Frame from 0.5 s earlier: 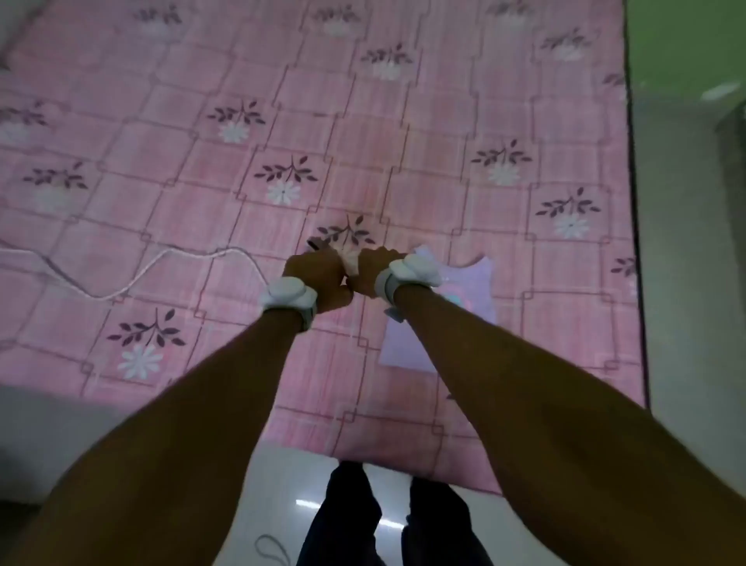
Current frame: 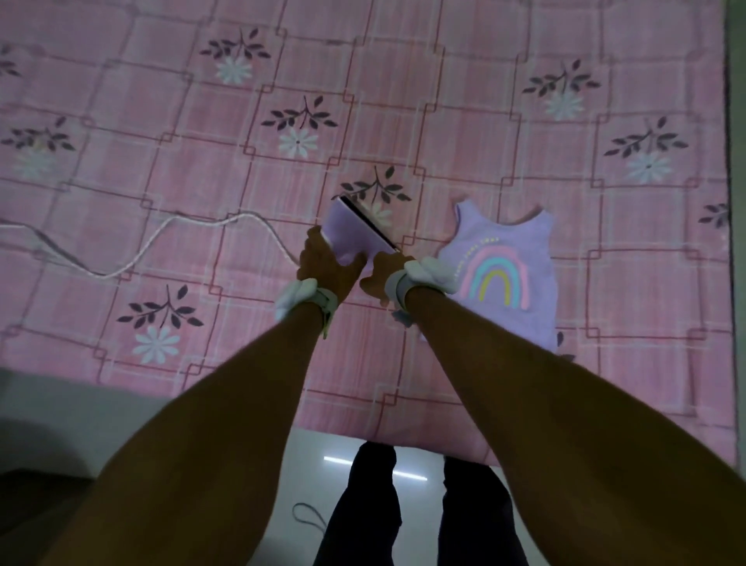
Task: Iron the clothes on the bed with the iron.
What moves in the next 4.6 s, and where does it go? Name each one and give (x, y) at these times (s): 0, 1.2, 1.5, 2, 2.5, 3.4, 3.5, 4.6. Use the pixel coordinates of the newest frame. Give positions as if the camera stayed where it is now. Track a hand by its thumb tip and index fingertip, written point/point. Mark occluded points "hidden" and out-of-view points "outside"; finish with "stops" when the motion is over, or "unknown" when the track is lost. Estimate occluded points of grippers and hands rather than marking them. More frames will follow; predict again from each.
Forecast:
purple and white corded iron: (353, 236) (509, 260) (517, 282) (506, 282) (493, 324) (507, 227) (504, 229) (499, 292)
left hand: (367, 254)/(324, 232) (539, 270)/(540, 236) (544, 298)/(546, 267) (537, 300)/(543, 265) (526, 346)/(522, 309) (535, 243)/(539, 209) (529, 245)/(533, 211) (527, 316)/(530, 282)
right hand: (366, 273)/(373, 269) (542, 233)/(543, 236) (547, 232)/(543, 229) (545, 236)/(559, 220) (543, 239)/(550, 225) (564, 184)/(566, 183) (562, 182)/(564, 183) (544, 231)/(541, 230)

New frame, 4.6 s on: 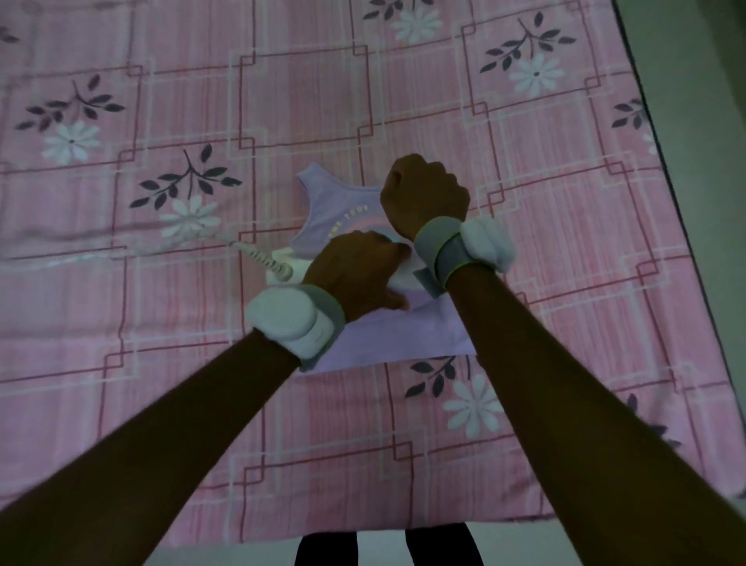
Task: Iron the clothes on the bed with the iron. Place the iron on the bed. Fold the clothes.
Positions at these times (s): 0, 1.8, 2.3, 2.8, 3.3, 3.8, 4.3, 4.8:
purple and white corded iron: (367, 278) (130, 246) (122, 259) (122, 251) stops
lilac tank top with rainbow print: (379, 315) (379, 315) (379, 315) (379, 315) (379, 315) (377, 262) (379, 279) (383, 282)
left hand: (408, 303)/(404, 253) (65, 245)/(86, 253) (49, 274)/(70, 271) (116, 338)/(115, 337) (306, 276)/(290, 266) (308, 238)/(295, 270) (293, 297)/(281, 294) (342, 240)/(317, 232)
right hand: (399, 173)/(402, 177) (249, 179)/(266, 180) (240, 216)/(252, 219) (257, 260)/(269, 259) (400, 263)/(416, 248) (431, 223)/(443, 224) (464, 272)/(465, 271) (432, 233)/(450, 233)

